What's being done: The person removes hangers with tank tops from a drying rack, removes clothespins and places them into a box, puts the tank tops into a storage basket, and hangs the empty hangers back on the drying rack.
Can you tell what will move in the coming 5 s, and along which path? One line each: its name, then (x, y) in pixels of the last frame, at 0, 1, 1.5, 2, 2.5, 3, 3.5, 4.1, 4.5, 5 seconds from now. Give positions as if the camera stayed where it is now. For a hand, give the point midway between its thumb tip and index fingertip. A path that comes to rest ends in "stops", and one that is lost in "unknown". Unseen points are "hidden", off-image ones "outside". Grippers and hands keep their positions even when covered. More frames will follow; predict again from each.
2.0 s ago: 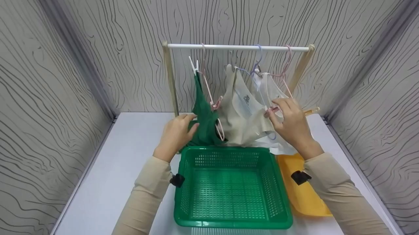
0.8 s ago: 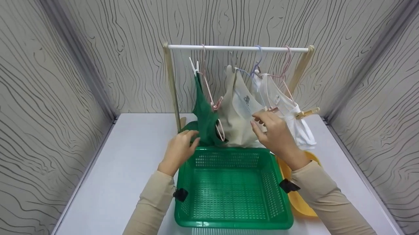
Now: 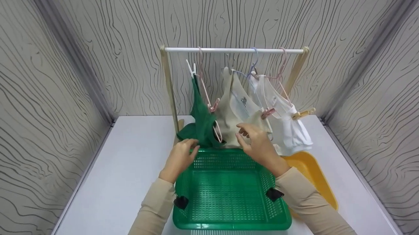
pink clothespin: (215, 106) (215, 106) (215, 106) (215, 105) (222, 104) (228, 103) (229, 102) stops
white clothespin: (192, 69) (192, 69) (192, 69) (191, 69) (187, 70) (182, 72) stops
left hand: (204, 150) (205, 154) (206, 157) (205, 156) (204, 158) stops
right hand: (241, 137) (226, 139) (222, 134) (220, 128) (227, 123) (235, 119) (237, 118) stops

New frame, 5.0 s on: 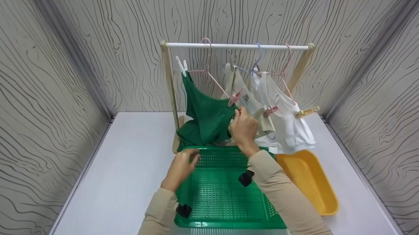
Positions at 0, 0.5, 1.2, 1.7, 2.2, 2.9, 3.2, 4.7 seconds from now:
pink hanger: (207, 71) (211, 69) (212, 68) (211, 70) (211, 73) (214, 74) (214, 73) (222, 78)
pink clothespin: (234, 99) (239, 98) (243, 99) (242, 101) (243, 104) (244, 108) (245, 108) (253, 114)
left hand: (205, 159) (205, 159) (204, 158) (203, 157) (206, 156) (207, 149) (206, 147) (201, 140)
right hand: (242, 115) (245, 115) (247, 117) (247, 119) (247, 122) (248, 125) (249, 125) (257, 131)

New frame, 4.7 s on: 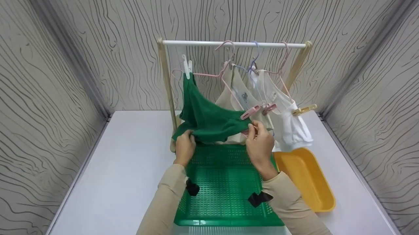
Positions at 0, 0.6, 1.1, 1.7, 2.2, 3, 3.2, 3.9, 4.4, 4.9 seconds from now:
green tank top: (209, 123) (213, 127) (215, 136) (213, 137) stops
pink hanger: (220, 76) (227, 79) (222, 90) (222, 92) (221, 92) (221, 93) (221, 93) (223, 94) stops
pink clothespin: (251, 112) (256, 115) (253, 122) (252, 122) (251, 123) (250, 123) (250, 123) (252, 124) stops
white clothespin: (187, 67) (194, 69) (192, 83) (191, 85) (191, 85) (191, 85) (191, 85) (194, 86) (195, 87) (196, 90)
left hand: (199, 138) (193, 127) (203, 143) (194, 150) (189, 150) (191, 151) (190, 151) (190, 138) (188, 129) (189, 125)
right hand: (255, 129) (260, 132) (257, 139) (256, 139) (256, 140) (255, 140) (255, 140) (257, 141) stops

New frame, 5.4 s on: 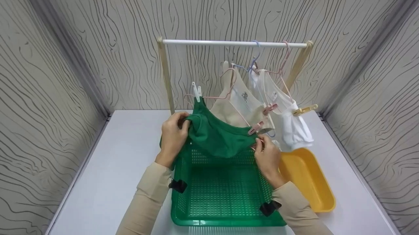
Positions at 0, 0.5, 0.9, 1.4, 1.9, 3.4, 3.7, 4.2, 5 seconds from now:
green tank top: (213, 140) (215, 143) (216, 151) (219, 158) (226, 166) (223, 175) (220, 178) (221, 179) (220, 182)
pink hanger: (227, 99) (227, 100) (226, 101) (220, 109) (220, 116) (220, 124) (218, 131) (222, 132) (226, 140)
pink clothespin: (256, 128) (256, 128) (256, 129) (255, 132) (255, 136) (259, 142) (259, 147) (263, 150) (268, 155)
white clothespin: (197, 92) (194, 94) (193, 96) (188, 106) (188, 116) (185, 126) (181, 134) (184, 135) (184, 143)
left hand: (194, 123) (201, 126) (210, 135) (220, 148) (232, 163) (218, 175) (209, 173) (200, 170) (184, 158)
right hand: (262, 143) (264, 143) (264, 144) (263, 146) (264, 150) (268, 158) (267, 162) (272, 164) (275, 170)

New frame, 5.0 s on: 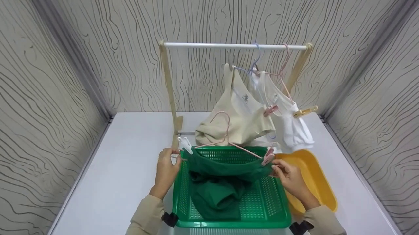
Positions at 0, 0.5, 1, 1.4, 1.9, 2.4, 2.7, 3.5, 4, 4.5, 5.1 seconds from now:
pink hanger: (227, 142) (225, 145) (226, 145) (229, 145) (233, 148) (233, 148) (234, 148) (236, 148) stops
pink clothespin: (268, 157) (269, 158) (270, 158) (272, 159) (274, 160) (274, 159) (275, 160) (277, 158) stops
white clothespin: (185, 145) (184, 150) (184, 151) (185, 152) (187, 153) (187, 154) (188, 155) (191, 154) stops
left hand: (186, 160) (188, 159) (191, 162) (194, 162) (195, 163) (194, 164) (195, 165) (197, 165) (199, 162) stops
right hand: (276, 172) (276, 173) (277, 173) (279, 173) (280, 172) (281, 170) (282, 170) (285, 163) (285, 161) (285, 163) (284, 165)

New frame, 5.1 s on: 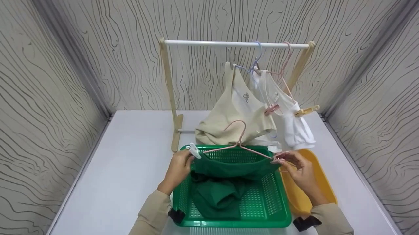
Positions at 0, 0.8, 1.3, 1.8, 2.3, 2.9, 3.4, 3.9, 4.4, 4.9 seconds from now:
pink clothespin: (280, 157) (283, 157) (289, 156) (295, 160) (302, 169) (298, 179) (296, 186) (294, 188) stops
right hand: (284, 164) (291, 163) (295, 162) (300, 168) (306, 174) (302, 183) (298, 189) (295, 195) (294, 197) (297, 195)

